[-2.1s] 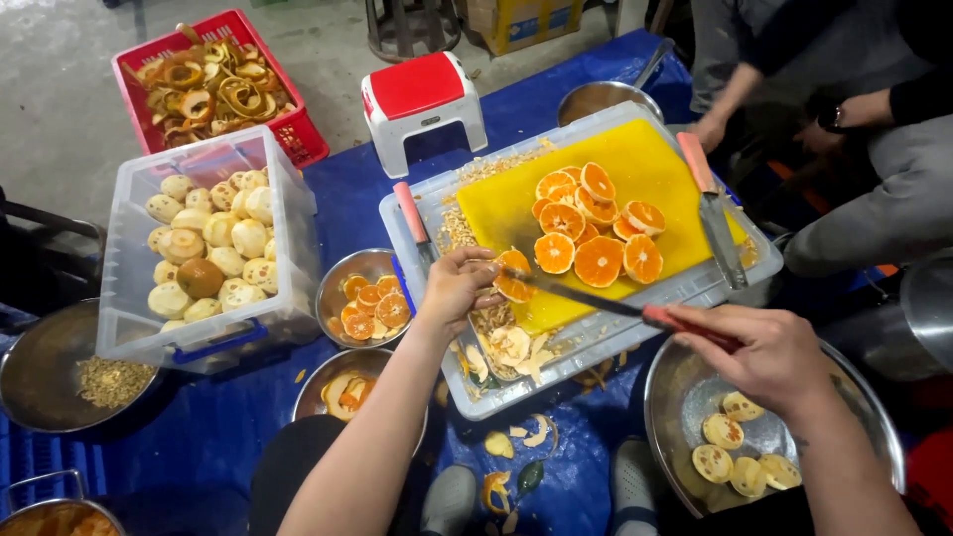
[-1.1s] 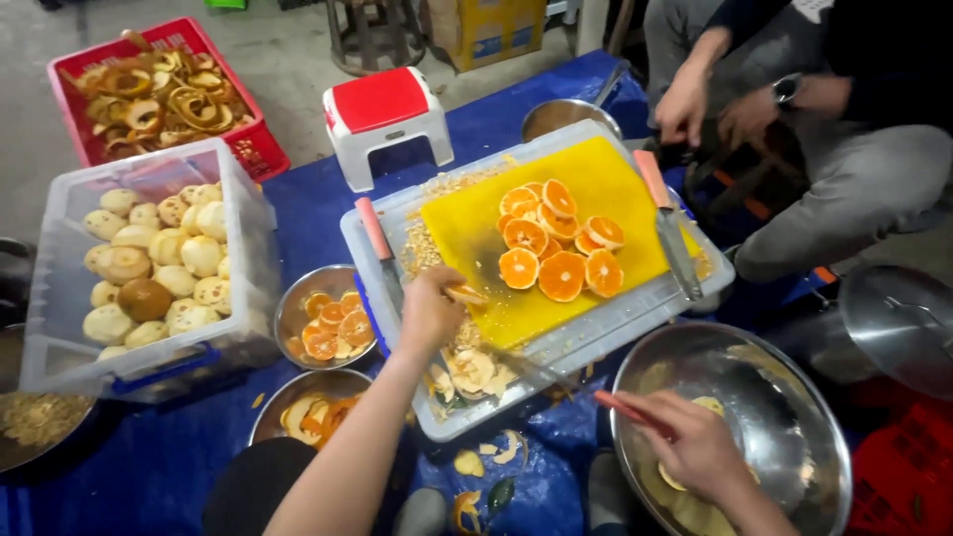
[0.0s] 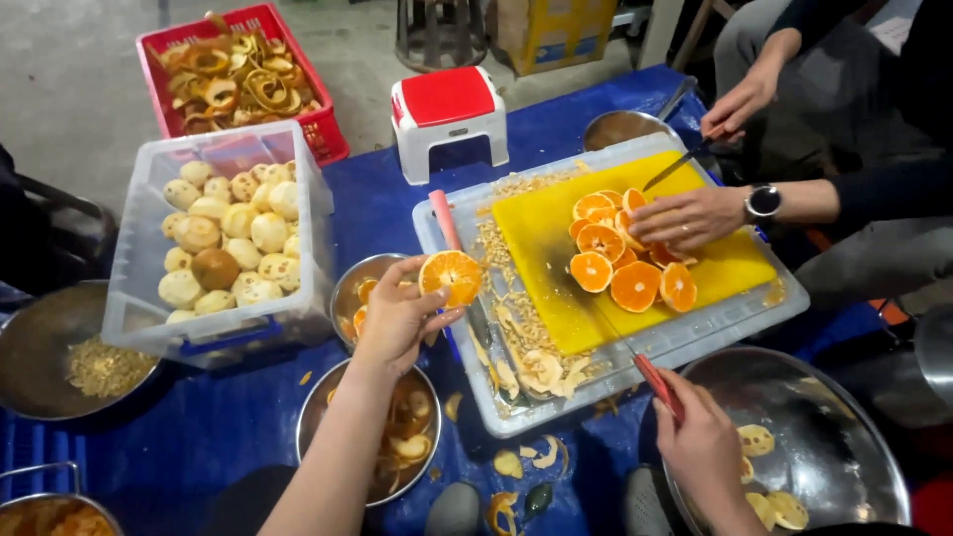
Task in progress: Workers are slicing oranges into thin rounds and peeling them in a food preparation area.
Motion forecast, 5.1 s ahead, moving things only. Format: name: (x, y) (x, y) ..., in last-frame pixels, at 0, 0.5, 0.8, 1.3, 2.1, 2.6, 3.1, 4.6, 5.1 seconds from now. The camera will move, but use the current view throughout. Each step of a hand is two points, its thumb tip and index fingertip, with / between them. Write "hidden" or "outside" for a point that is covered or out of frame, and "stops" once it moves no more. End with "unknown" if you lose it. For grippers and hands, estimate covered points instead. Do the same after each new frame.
red-handled knife: (631, 351) (623, 352) (633, 339) (609, 350) (633, 345) (648, 344) (654, 349) (666, 350) (675, 359)
orange slice: (450, 278) (446, 271) (453, 270) (453, 270) (497, 282) (504, 283) (516, 285) (523, 284) (521, 292)
orange slice: (591, 271) (591, 271) (613, 260) (600, 264) stops
left hand: (449, 293)/(432, 267) (450, 289)/(427, 254) (456, 286)/(436, 252) (457, 286)/(436, 251) (507, 296)/(491, 273) (518, 294)/(498, 277) (529, 299)/(511, 276) (536, 300)/(514, 277) (527, 300)/(516, 278)
right hand: (661, 405)/(662, 370) (651, 413)/(654, 377) (654, 399)/(663, 366) (630, 396)/(628, 361) (680, 396)/(664, 354) (705, 386)/(699, 347) (710, 393)/(706, 354) (721, 397)/(715, 355) (729, 403)/(722, 357)

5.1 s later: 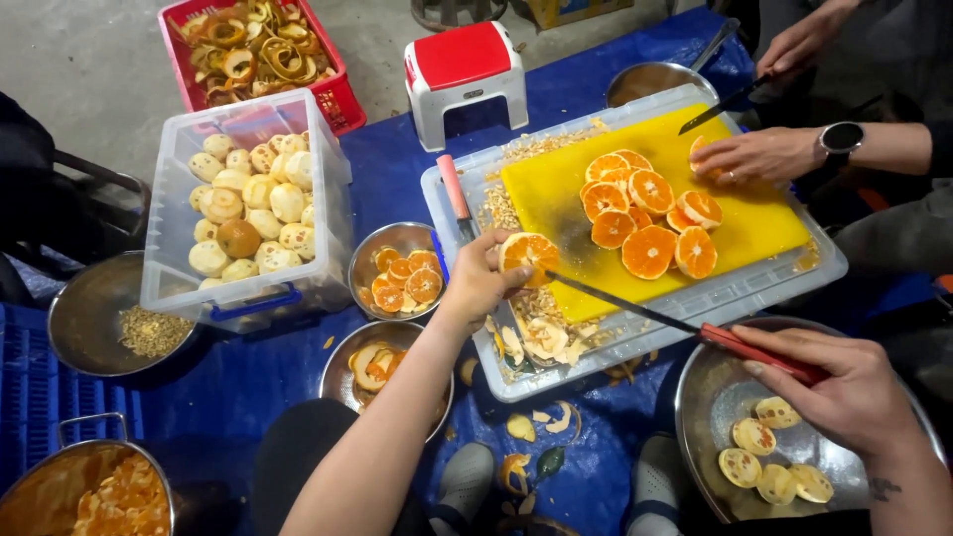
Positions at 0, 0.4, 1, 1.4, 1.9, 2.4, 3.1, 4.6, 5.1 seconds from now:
red-handled knife: (688, 328) (675, 318) (674, 314) (663, 316) (658, 317) (666, 326) (674, 339) (671, 308) (662, 310)
orange slice: (529, 259) (531, 257) (536, 260) (533, 255) (535, 253) (537, 278) (544, 282) (532, 255) (533, 254)
left hand: (534, 267)/(524, 244) (524, 257)/(520, 244) (520, 256)/(531, 253) (525, 259)/(523, 248) (529, 254)/(521, 232) (530, 276)/(531, 252) (529, 274)/(535, 257) (524, 254)/(515, 241) (531, 246)/(525, 237)
right hand: (744, 374)/(739, 326) (731, 365)/(730, 322) (728, 362)/(728, 321) (715, 363)/(712, 323) (716, 365)/(706, 324) (731, 371)/(717, 333) (741, 376)/(723, 341) (726, 359)/(725, 316) (722, 357)/(714, 317)

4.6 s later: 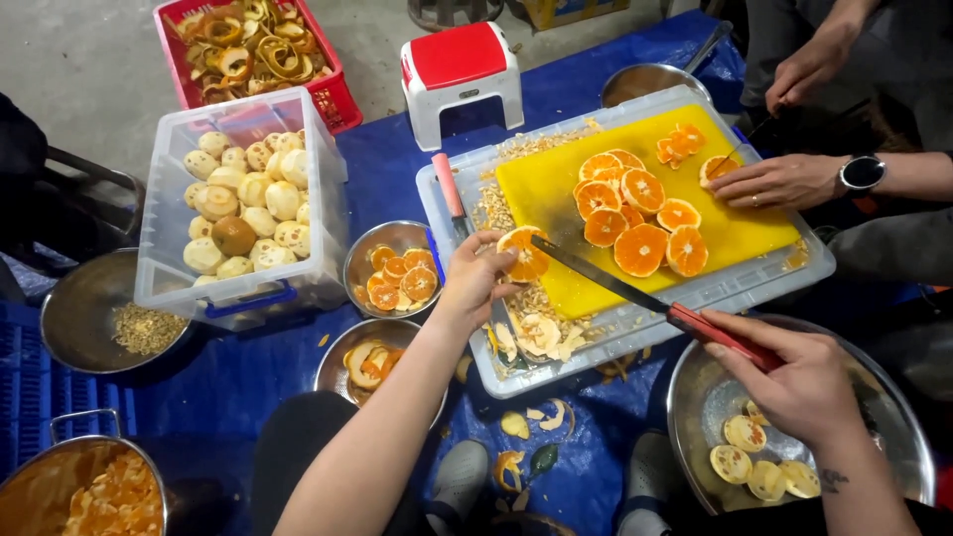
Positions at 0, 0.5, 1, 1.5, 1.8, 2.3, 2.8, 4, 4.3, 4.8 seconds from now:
red-handled knife: (658, 305) (649, 307) (651, 314) (657, 337) (662, 321) (662, 324) (656, 340) (667, 333) (673, 327) (672, 344)
orange slice: (523, 253) (524, 252) (524, 263) (529, 271) (527, 266) (517, 259) (536, 263) (531, 260) (538, 271) (536, 292)
left hand: (515, 252)/(506, 239) (522, 244)/(516, 235) (528, 254)/(522, 245) (525, 260)/(521, 251) (519, 255)/(515, 248) (505, 259)/(498, 238) (519, 265)/(509, 242) (517, 265)/(503, 244) (524, 269)/(518, 255) (523, 270)/(521, 262)
right hand: (711, 355)/(710, 313) (707, 353)/(700, 314) (708, 358)/(694, 324) (722, 372)/(709, 334) (725, 366)/(718, 328) (720, 364)/(710, 329) (719, 380)/(705, 343) (725, 376)/(718, 337) (731, 373)/(724, 335) (721, 380)/(711, 348)

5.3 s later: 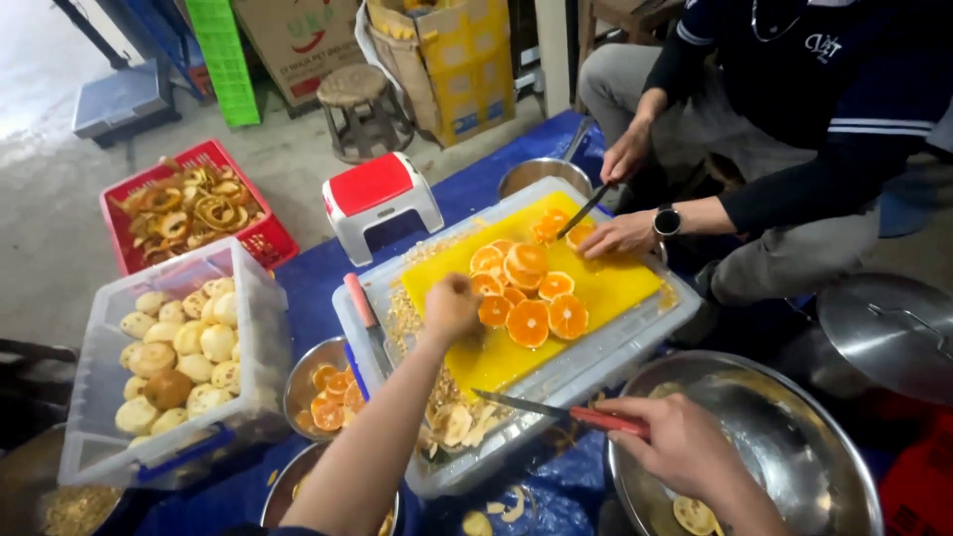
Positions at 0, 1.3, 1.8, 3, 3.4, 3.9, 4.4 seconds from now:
red-handled knife: (563, 412) (552, 406) (545, 402) (568, 398) stops
orange slice: (494, 311) (431, 381) (434, 381) (437, 374) (441, 378) (445, 377) (441, 367)
left hand: (476, 293)/(470, 282) (426, 393)/(431, 356) (426, 394)/(439, 362) (431, 382)/(439, 362) (435, 383)/(443, 368) (435, 378)/(437, 361) (430, 376)/(432, 354)
right hand: (615, 434)/(598, 404) (607, 433)/(589, 398) (600, 431)/(585, 398) (623, 429)/(611, 395) stops

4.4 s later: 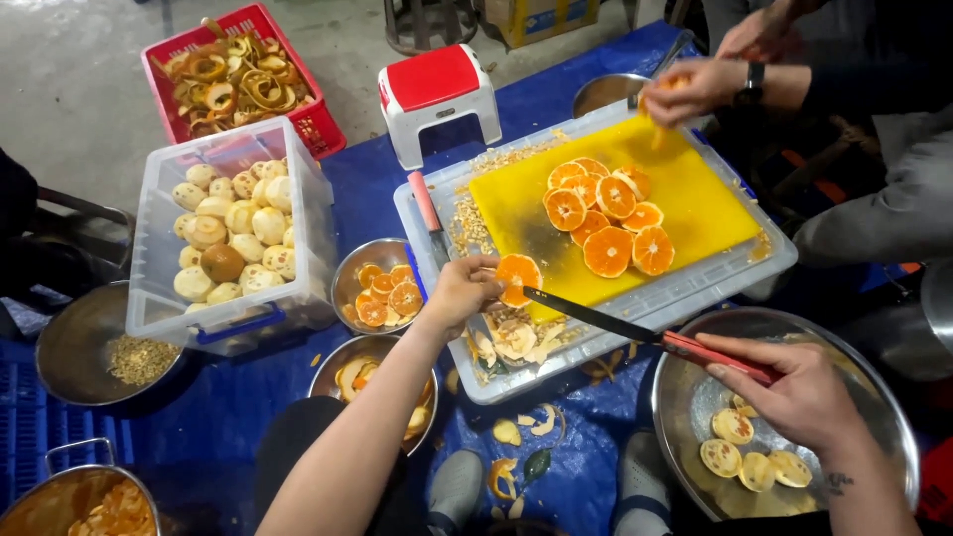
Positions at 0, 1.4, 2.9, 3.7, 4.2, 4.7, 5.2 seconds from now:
red-handled knife: (649, 337) (642, 343) (791, 300) (711, 287) (648, 323) (640, 320) (654, 332)
orange slice: (517, 278) (519, 271) (680, 222) stops
orange slice: (616, 197) (616, 197) (616, 197) (571, 212) (496, 250) (490, 248) (506, 263)
left hand: (503, 286)/(503, 264) (510, 279)/(509, 263) (595, 225)/(592, 208) (569, 225)/(573, 226) (488, 270)/(498, 261) (499, 266)/(493, 245) (512, 280)/(507, 259)
right hand: (712, 376)/(703, 338) (703, 380)/(694, 343) (839, 356)/(830, 323) (767, 342)/(768, 307) (709, 369)/(705, 331) (700, 365)/(690, 330) (713, 376)/(709, 336)

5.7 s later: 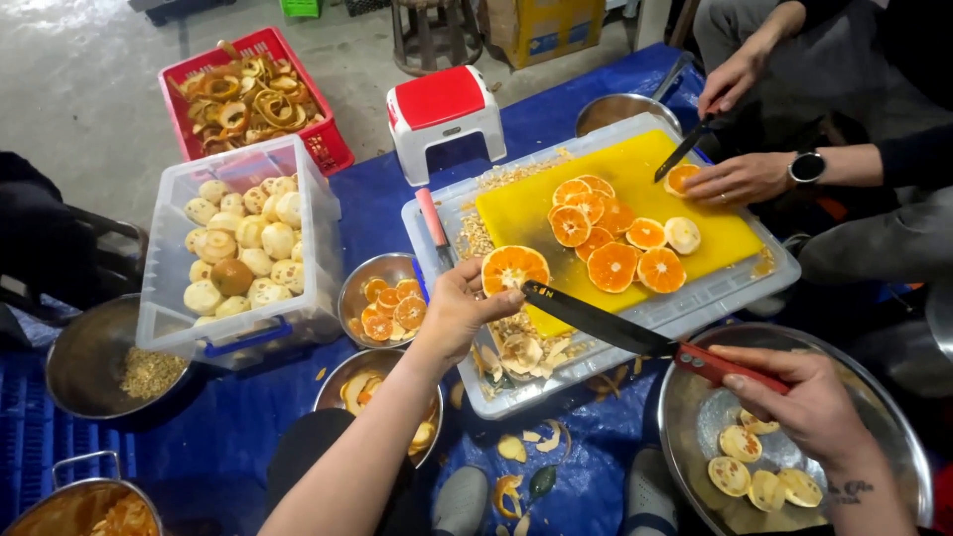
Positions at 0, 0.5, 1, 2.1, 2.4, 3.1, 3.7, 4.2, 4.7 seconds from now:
red-handled knife: (661, 347) (662, 351) (637, 357) (654, 329) (628, 331) (618, 334) (630, 341) (652, 327) (679, 318)
orange slice: (514, 274) (506, 268) (491, 262) (494, 257) (494, 258) (495, 256) (505, 264) (500, 260) (514, 260)
left hand: (523, 296)/(516, 269) (504, 276)/(504, 259) (490, 271)/(488, 253) (489, 271)/(485, 252) (491, 272)/(482, 260) (497, 272)/(486, 262) (501, 277)/(498, 256) (498, 272)/(497, 249) (514, 271)/(500, 254)
right hand: (726, 382)/(712, 350) (728, 385)/(709, 355) (693, 384)/(676, 364) (718, 371)/(705, 339) (690, 370)/(680, 342) (682, 373)/(666, 346) (695, 382)/(673, 355) (722, 373)/(699, 342) (743, 368)/(725, 339)

